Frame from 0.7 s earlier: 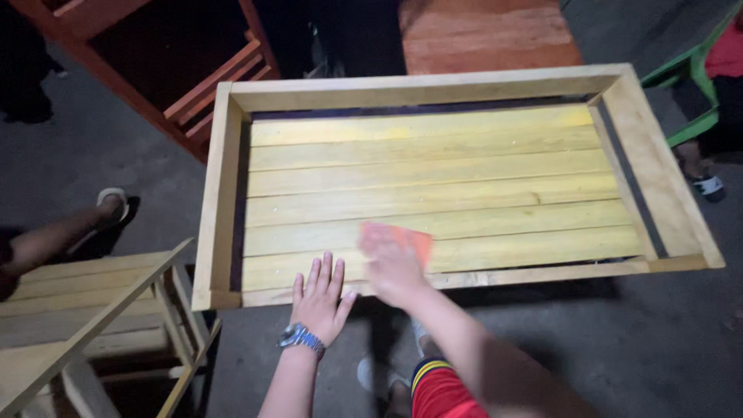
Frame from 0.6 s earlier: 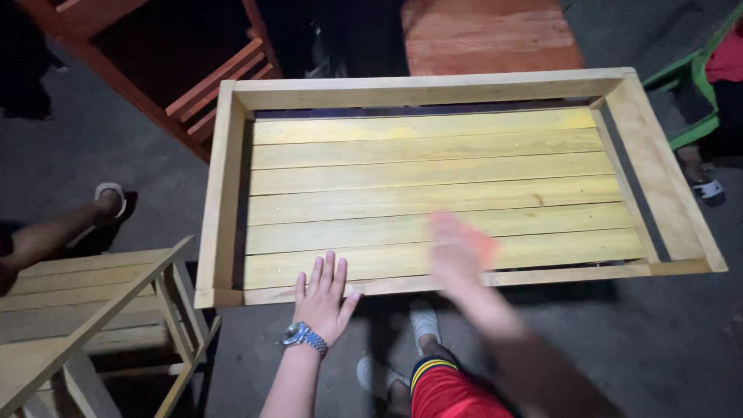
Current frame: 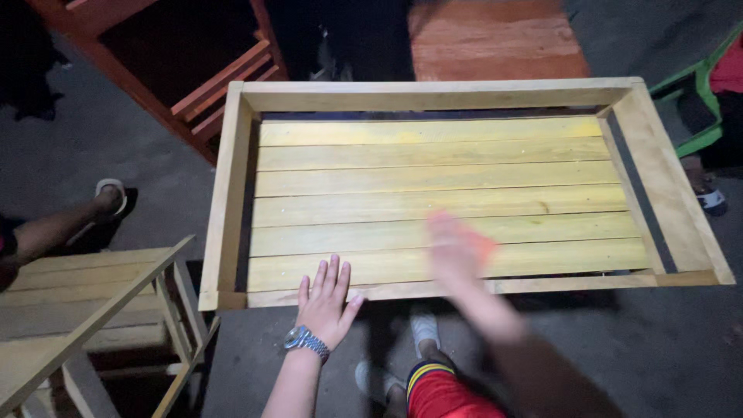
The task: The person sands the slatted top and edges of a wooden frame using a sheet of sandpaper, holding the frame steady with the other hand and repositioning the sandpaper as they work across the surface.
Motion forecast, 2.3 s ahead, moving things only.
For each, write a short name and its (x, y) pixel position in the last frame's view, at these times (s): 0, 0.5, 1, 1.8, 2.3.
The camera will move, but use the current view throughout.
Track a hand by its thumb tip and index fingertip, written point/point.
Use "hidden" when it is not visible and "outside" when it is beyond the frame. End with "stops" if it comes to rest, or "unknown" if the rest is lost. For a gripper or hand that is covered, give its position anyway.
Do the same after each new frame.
orange sandpaper sheet: (462, 243) (382, 244) (437, 222) (372, 206) (484, 192)
left hand: (360, 299)/(345, 263) (348, 287)/(334, 257) (367, 244)/(332, 222) (356, 245)/(329, 227) (368, 246)/(344, 219)
right hand: (439, 248)/(440, 218) (364, 262)/(357, 232) (410, 236)/(413, 207) (354, 230)/(343, 201) (450, 202)/(450, 172)

